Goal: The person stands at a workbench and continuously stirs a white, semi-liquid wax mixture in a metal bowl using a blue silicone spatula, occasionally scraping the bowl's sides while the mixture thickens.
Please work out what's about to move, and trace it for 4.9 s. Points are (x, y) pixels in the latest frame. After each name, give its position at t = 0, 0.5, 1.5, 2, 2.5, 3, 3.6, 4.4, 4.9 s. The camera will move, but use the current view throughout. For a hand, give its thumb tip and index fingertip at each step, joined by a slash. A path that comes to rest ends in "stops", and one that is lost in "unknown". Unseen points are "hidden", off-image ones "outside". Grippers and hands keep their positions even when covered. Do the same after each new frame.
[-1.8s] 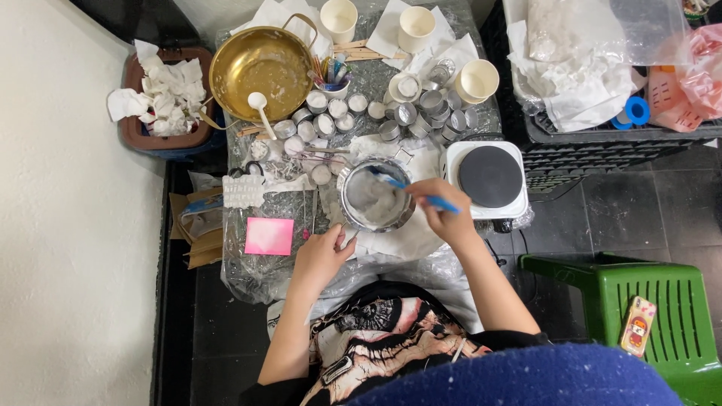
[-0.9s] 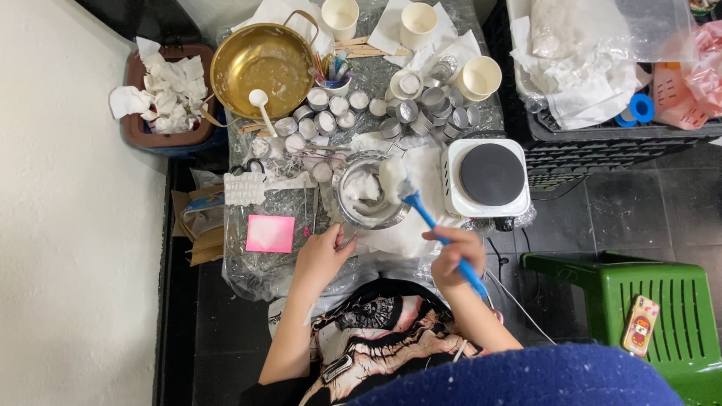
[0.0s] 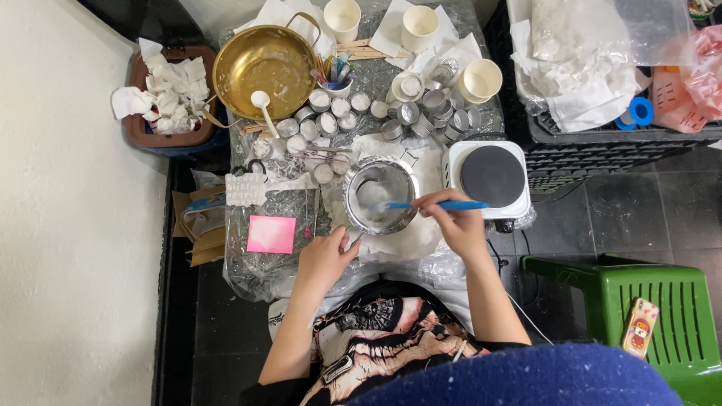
blue silicone spatula: (426, 205) (417, 223) (426, 213) (434, 193) (428, 209) (430, 214) (437, 212) (415, 199) (421, 218)
right hand: (427, 206)/(427, 206) (433, 210)/(422, 217) (426, 214)/(426, 213) (435, 188)/(429, 190) (433, 205)/(428, 214) (440, 200)/(432, 209) (462, 207)/(450, 211) (408, 197)/(408, 189) (412, 226)/(411, 219)

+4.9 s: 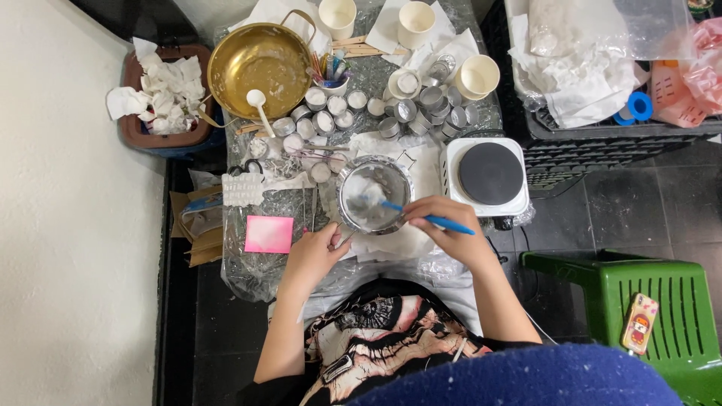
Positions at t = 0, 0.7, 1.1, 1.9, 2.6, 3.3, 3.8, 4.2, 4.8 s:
blue silicone spatula: (420, 214) (415, 202) (399, 231) (427, 196) (425, 212) (417, 200) (393, 200) (406, 196) (396, 192)
right hand: (411, 222)/(409, 216) (404, 210)/(400, 203) (390, 235)/(392, 233) (426, 190)/(426, 190) (416, 218)/(418, 209) (409, 204)/(410, 202) (387, 207)/(384, 200) (398, 196)/(400, 196) (389, 197)/(389, 192)

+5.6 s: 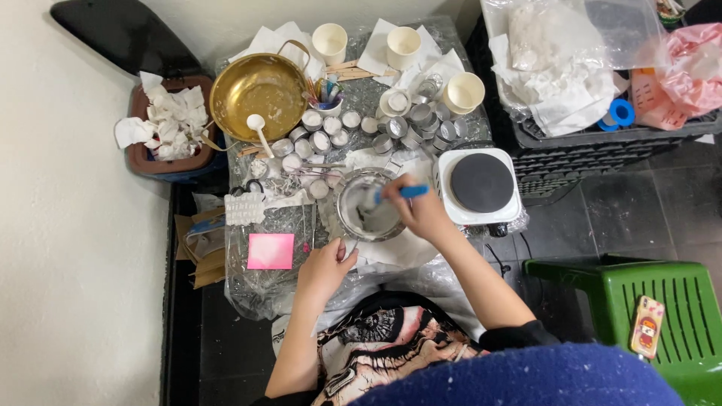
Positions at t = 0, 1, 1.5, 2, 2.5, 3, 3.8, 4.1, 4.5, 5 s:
blue silicone spatula: (397, 194) (403, 198) (409, 206) (416, 214) (410, 218) (398, 212) (392, 205) (404, 196) (392, 203) (394, 202)
right hand: (392, 192)/(392, 190) (395, 190)/(398, 194) (402, 196)/(404, 199) (413, 204)/(412, 211) (403, 208)/(405, 215) (390, 207)/(392, 213) (381, 199)/(379, 200) (398, 184)/(395, 192) (380, 198)/(378, 199) (381, 193)/(381, 196)

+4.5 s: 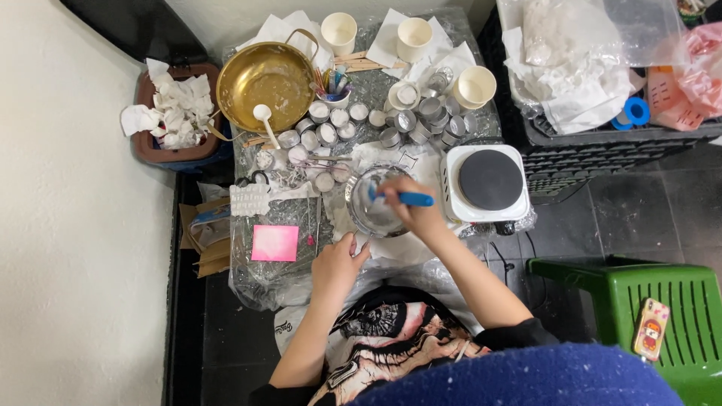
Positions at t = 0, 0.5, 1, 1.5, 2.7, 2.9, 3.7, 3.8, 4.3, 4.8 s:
blue silicone spatula: (398, 196) (400, 195) (410, 194) (422, 194) (407, 196) (428, 193) (419, 202) (416, 204) (431, 231) (417, 232)
left hand: (370, 248)/(350, 252) (369, 247)/(350, 252) (369, 246)/(350, 254) (371, 247)/(350, 254) (370, 248)/(350, 255) (370, 249)/(349, 255) (370, 249)/(350, 253) (370, 250)/(350, 254) (373, 248)/(354, 254) (382, 251)/(365, 252)
right hand: (386, 191)/(384, 192) (387, 186)/(387, 189) (401, 182)/(402, 189) (416, 180)/(413, 191) (394, 193)/(398, 187) (416, 194)/(418, 186) (412, 210)/(409, 198) (411, 212)/(405, 204) (431, 221)/(429, 225) (418, 219)/(417, 226)

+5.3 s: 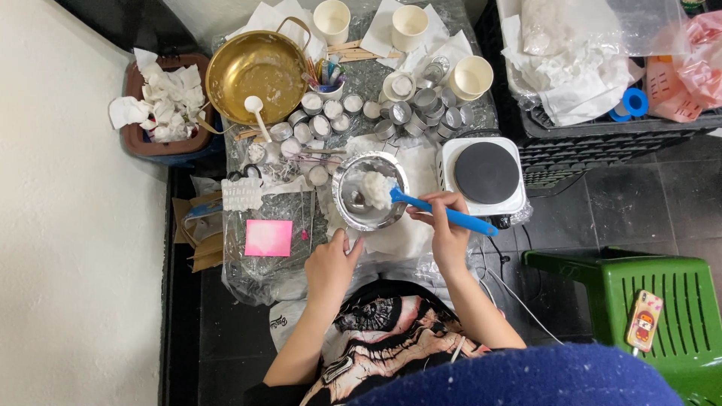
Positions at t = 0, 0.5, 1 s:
blue silicone spatula: (435, 210) (405, 226) (412, 209)
right hand: (437, 201)/(434, 204) (399, 231)/(402, 227) (402, 213)/(408, 210)

